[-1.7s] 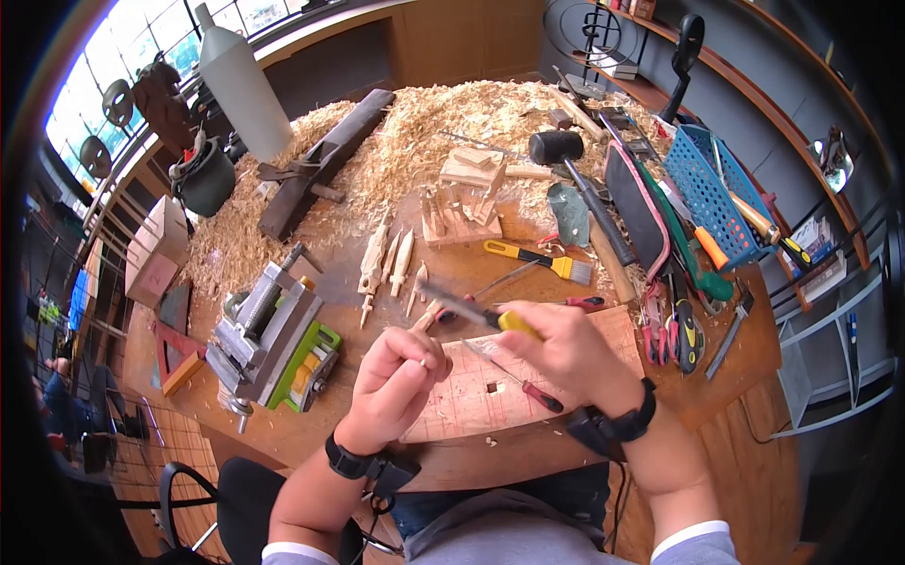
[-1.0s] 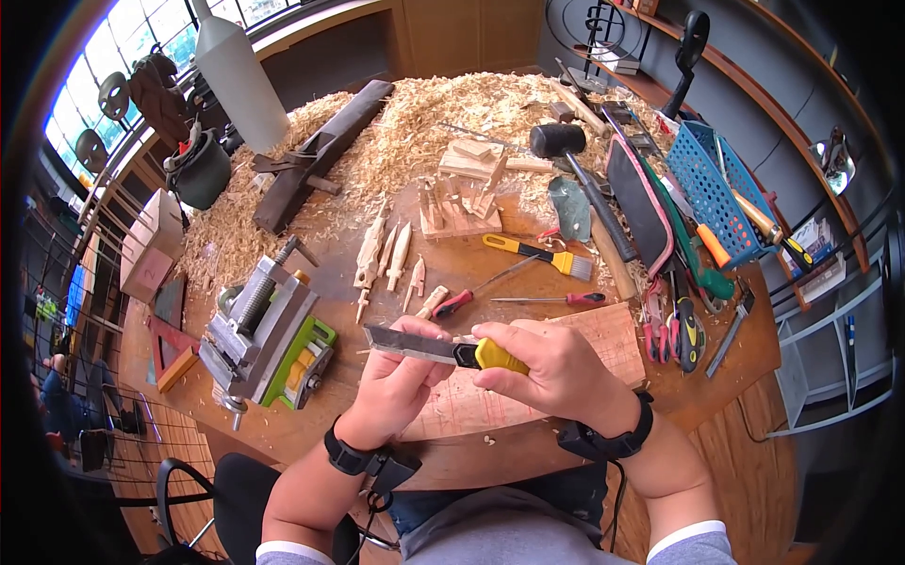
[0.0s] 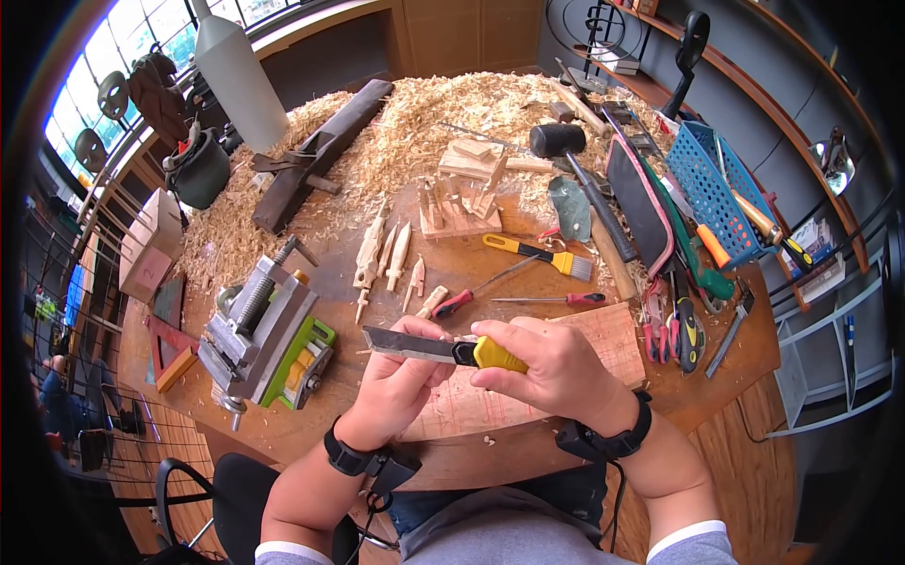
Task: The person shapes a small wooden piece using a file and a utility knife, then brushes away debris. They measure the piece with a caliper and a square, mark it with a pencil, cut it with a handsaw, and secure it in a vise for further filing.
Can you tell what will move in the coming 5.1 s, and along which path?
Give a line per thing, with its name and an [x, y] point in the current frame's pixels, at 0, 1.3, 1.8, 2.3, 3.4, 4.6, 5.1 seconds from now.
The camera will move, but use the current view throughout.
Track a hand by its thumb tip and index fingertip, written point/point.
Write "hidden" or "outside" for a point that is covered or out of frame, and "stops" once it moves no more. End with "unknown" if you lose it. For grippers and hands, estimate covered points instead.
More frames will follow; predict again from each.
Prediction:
yellow utility knife: [477, 353] [478, 359] [479, 357] [479, 350] [485, 358] [553, 268] [576, 328]
tiny wooden piece: hidden hidden hidden hidden hidden [427, 347] [445, 336]
right hand: [476, 384]/[482, 326] [480, 388]/[481, 336] [479, 388]/[484, 335] [480, 380]/[487, 326] [487, 384]/[484, 335] [534, 295]/[545, 268] [576, 341]/[588, 313]

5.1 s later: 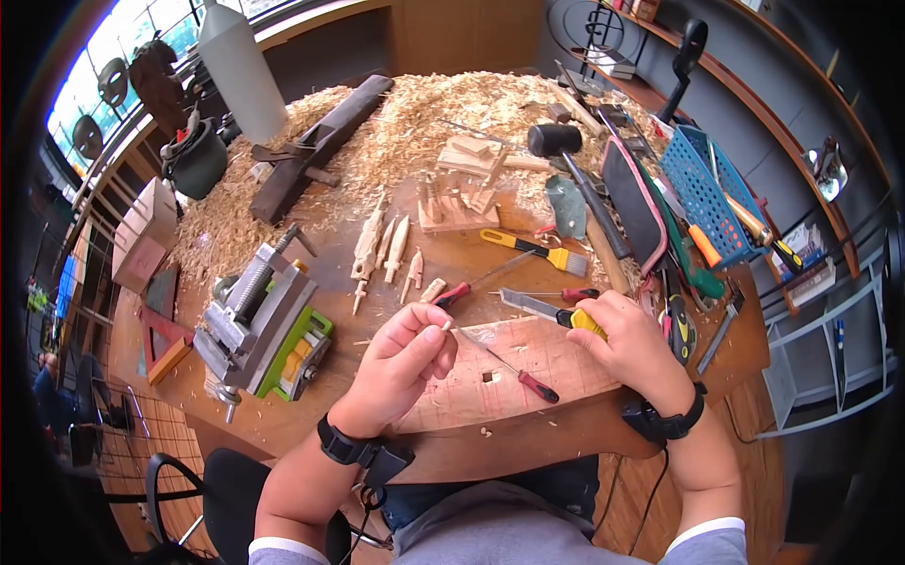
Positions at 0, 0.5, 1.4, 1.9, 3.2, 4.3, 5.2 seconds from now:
yellow utility knife: [574, 319] [583, 335] stops
red-handled needle file: [481, 280] [481, 280] [481, 280] [482, 278] [483, 376] [479, 362] [475, 359]
left hand: [434, 328]/[444, 322] [438, 332]/[441, 324] [438, 363]/[439, 354] [434, 365]/[437, 356] [431, 348]/[430, 339] stops
right hand: [572, 334]/[584, 306] [590, 332]/[595, 308] [452, 305]/[450, 287] [450, 298]/[441, 283] [504, 412]/[499, 388] [493, 389]/[481, 366] [492, 374]/[472, 360]

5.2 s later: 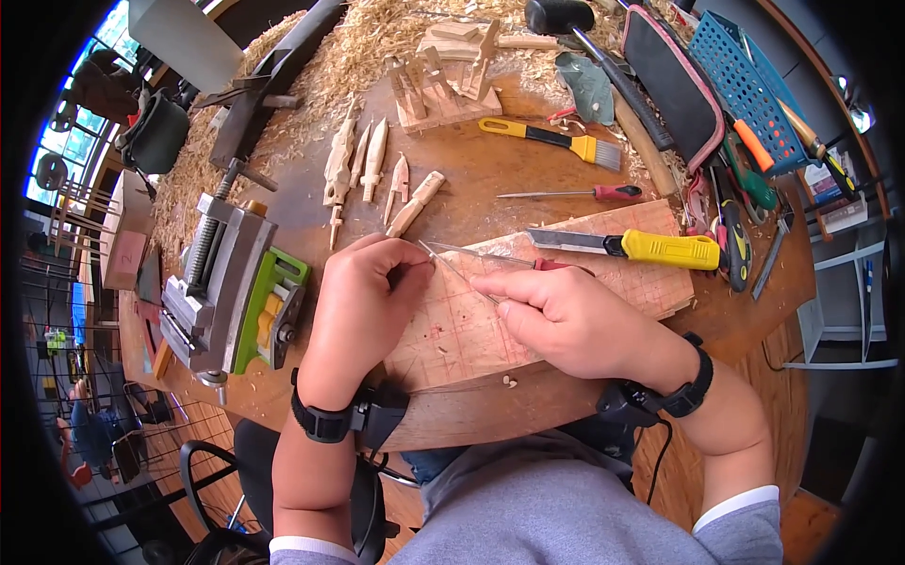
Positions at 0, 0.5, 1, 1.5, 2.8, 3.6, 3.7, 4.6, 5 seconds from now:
red-handled needle file: [484, 292] [485, 296] [500, 309] [499, 308] [488, 298] [492, 303] stops

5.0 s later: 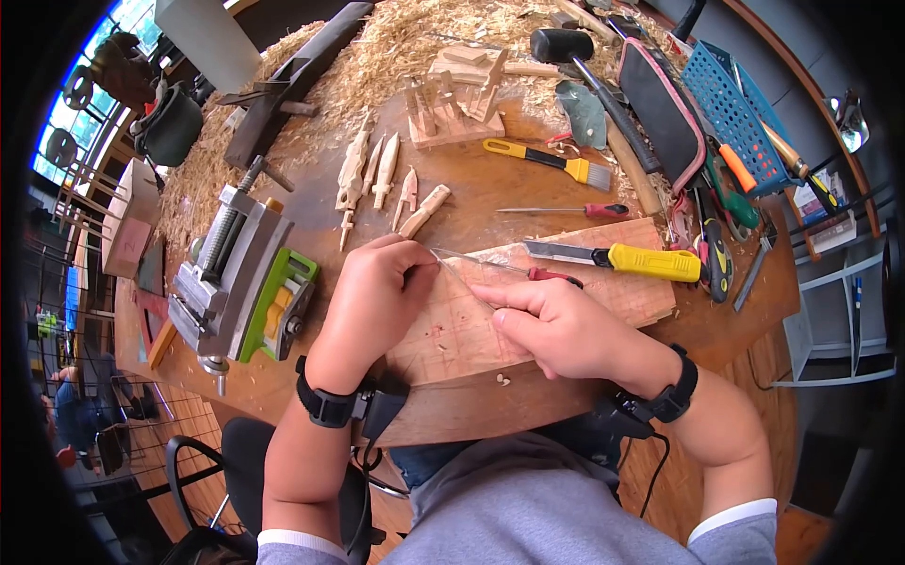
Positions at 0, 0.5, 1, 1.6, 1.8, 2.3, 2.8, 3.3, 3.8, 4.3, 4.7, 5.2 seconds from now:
tiny wooden piece: [438, 263] [455, 269] [458, 282] [438, 261] [436, 262] [435, 261] [437, 262] [440, 252] [456, 272] [438, 259] stops
red-handled needle file: [492, 305] [520, 205] [496, 203] [486, 313] [479, 311] [468, 297] [473, 296] [498, 250] [466, 208] [480, 290] [489, 302] [485, 300]
left hand: [428, 269]/[427, 265] [447, 269]/[452, 272] [455, 281]/[469, 282] [432, 279]/[430, 265] [429, 276]/[426, 263] [428, 274]/[429, 266] [427, 273]/[429, 265] [432, 265]/[430, 258] [452, 277]/[457, 268] [429, 270]/[431, 259] stops
right hand: [495, 317]/[469, 290] [495, 293]/[487, 279] [468, 286]/[463, 274] [503, 331]/[486, 298] [497, 326]/[481, 296] [493, 318]/[474, 289] [490, 308]/[468, 286] [492, 282]/[481, 270] [461, 268]/[465, 264] [499, 319]/[485, 281] [498, 320]/[481, 293] [493, 312]/[471, 287]

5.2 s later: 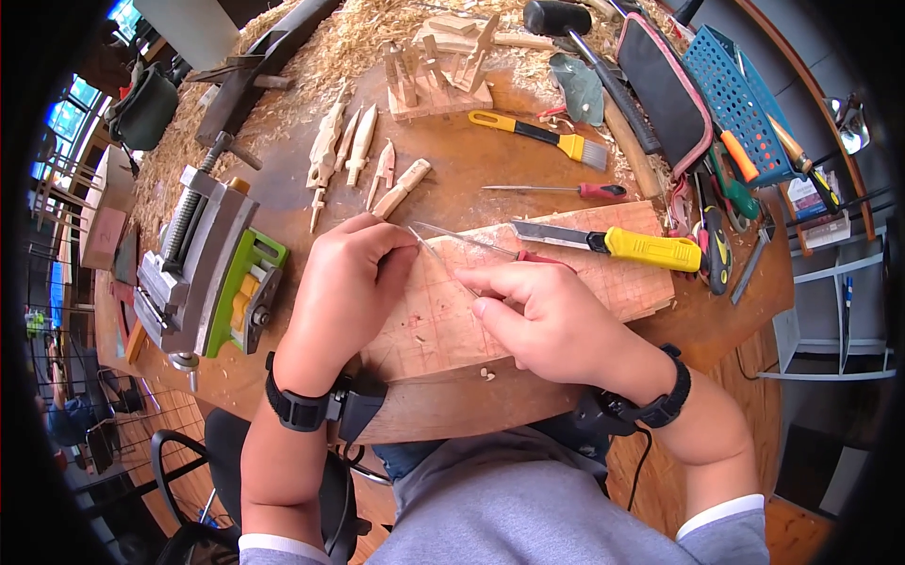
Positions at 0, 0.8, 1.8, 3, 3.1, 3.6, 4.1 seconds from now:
yellow utility knife: [609, 242] [609, 242] [609, 242] [474, 234] [451, 239] [448, 240] [450, 232]
tiny wooden piece: [419, 244] [420, 245] [417, 240] [394, 219] [395, 221] [399, 228] [402, 236]
red-handled needle file: [468, 290] [466, 283] [505, 294] [473, 342] stops
left hand: [407, 254]/[408, 244] [407, 251]/[409, 245] [409, 242]/[419, 240] [381, 224]/[398, 214] [382, 225]/[398, 217] [384, 231]/[401, 214] [387, 236]/[399, 222]
right hand: [476, 301]/[453, 273] [481, 296]/[455, 282] [520, 326]/[501, 281] [477, 263]/[437, 184] [463, 265]/[419, 199] [465, 266]/[417, 213] [467, 259]/[427, 207]

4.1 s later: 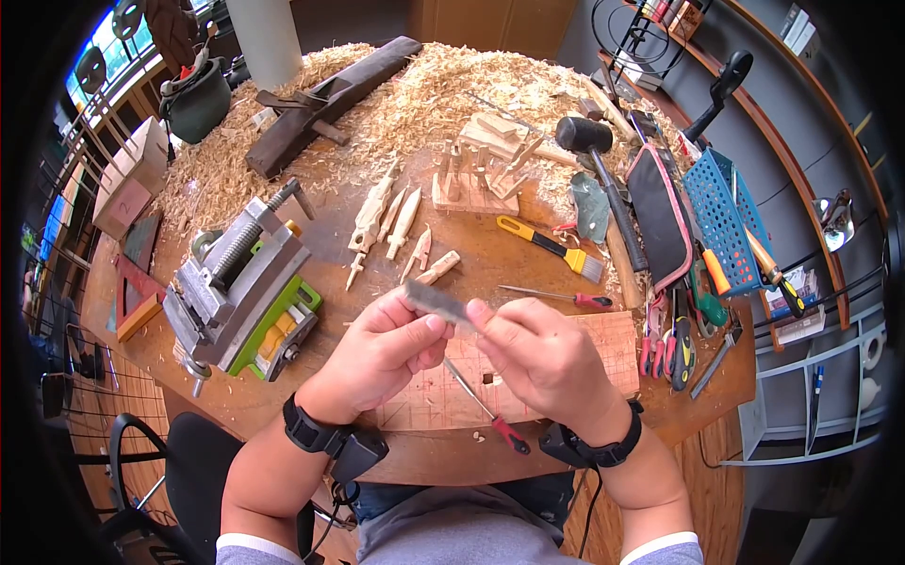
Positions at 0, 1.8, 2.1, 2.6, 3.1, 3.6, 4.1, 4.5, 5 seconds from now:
yellow utility knife: [481, 323] hidden [484, 329] [487, 336] [482, 339] [510, 317] [484, 338] [519, 302] [486, 343]
tiny wooden piece: [447, 321] hidden [443, 319] [442, 313] [440, 306] [438, 300] [444, 311] [449, 321] [450, 312]

